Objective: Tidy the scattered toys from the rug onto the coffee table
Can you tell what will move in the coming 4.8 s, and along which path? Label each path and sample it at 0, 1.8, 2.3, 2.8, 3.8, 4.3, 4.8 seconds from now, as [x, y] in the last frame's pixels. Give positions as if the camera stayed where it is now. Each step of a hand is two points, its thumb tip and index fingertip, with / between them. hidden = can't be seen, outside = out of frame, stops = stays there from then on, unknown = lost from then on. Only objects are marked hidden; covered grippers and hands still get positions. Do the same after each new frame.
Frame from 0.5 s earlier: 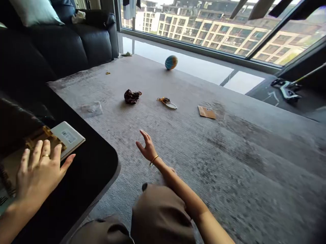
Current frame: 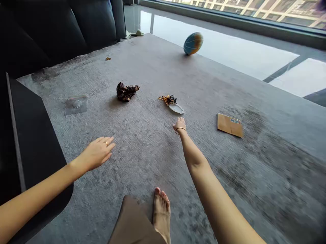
white oval toy mirror: [176, 108] [89, 179] hidden outside [117, 91] [118, 82] [118, 81]
left hand: [109, 151]/[112, 146] [90, 149]/[101, 160] unknown

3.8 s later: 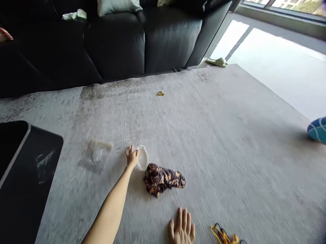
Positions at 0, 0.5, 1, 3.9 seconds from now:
white oval toy mirror: [142, 158] [150, 142] [150, 142] [133, 212]
clear zip bag: [96, 156] [96, 156] [96, 156] [121, 187]
yellow and black cord bundle: [227, 236] hidden hidden outside
left hand: [138, 151]/[139, 152] [144, 138]/[144, 139] [144, 141]/[145, 140] [128, 201]/[127, 201]

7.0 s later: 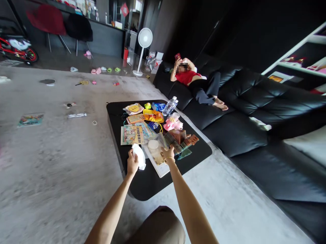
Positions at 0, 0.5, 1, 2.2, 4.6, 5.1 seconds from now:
white oval toy mirror: [139, 157] [138, 156] [138, 157] [142, 161] [33, 163] [8, 152]
small amber triangle tile: hidden [150, 164] [155, 163] [201, 149] hidden hidden
red-haired doll in blue dress: hidden hidden hidden hidden outside [5, 206]
left hand: [135, 153]/[133, 149] [134, 153]/[132, 148] [134, 154]/[133, 149] [141, 156]/[141, 153] outside outside
right hand: [161, 148]/[165, 145] [152, 158]/[153, 162] [159, 162]/[160, 163] [197, 153]/[202, 153] [34, 160]/[39, 161] unknown

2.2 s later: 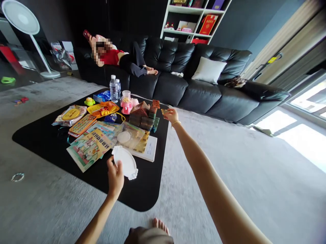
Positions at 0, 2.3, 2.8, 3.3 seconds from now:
white oval toy mirror: [125, 163] outside hidden hidden
right hand: [164, 113]/[167, 110] outside unknown

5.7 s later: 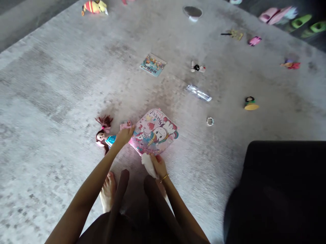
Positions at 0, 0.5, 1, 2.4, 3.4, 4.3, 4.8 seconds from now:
white oval toy mirror: [149, 165] [145, 165] [144, 169] [204, 129] hidden hidden hidden
red-haired doll in blue dress: [105, 138] [105, 138] [105, 138] [105, 138] [105, 138] [105, 138] [119, 117]
pink unicorn case: [154, 132] [153, 133] [153, 134] [162, 126] [168, 126] [166, 122] [163, 126]
brown-backed rounded insert panel: hidden hidden hidden [159, 131] [181, 111] [177, 108] [177, 108]
left hand: [134, 126]/[132, 135] [129, 128]/[128, 133] [129, 129]/[129, 136] [150, 143]/[153, 146] [199, 100]/[199, 102] [136, 110]/[125, 99] [132, 114]/[124, 98]
right hand: [151, 154]/[148, 156] [147, 159]/[143, 162] [148, 161]/[146, 161] [205, 133]/[207, 130] [189, 118]/[189, 118] [178, 120]/[185, 113] [188, 120]/[193, 118]

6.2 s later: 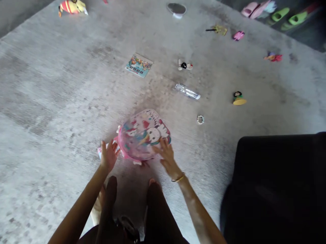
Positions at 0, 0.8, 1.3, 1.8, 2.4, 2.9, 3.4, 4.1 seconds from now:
left hand: [103, 141]/[117, 140] [115, 130]/[119, 132] [134, 127]/[138, 119] [135, 142]/[137, 136] [126, 146]/[122, 134] [117, 126]/[118, 122] [114, 124]/[116, 126] [118, 123]/[116, 127]

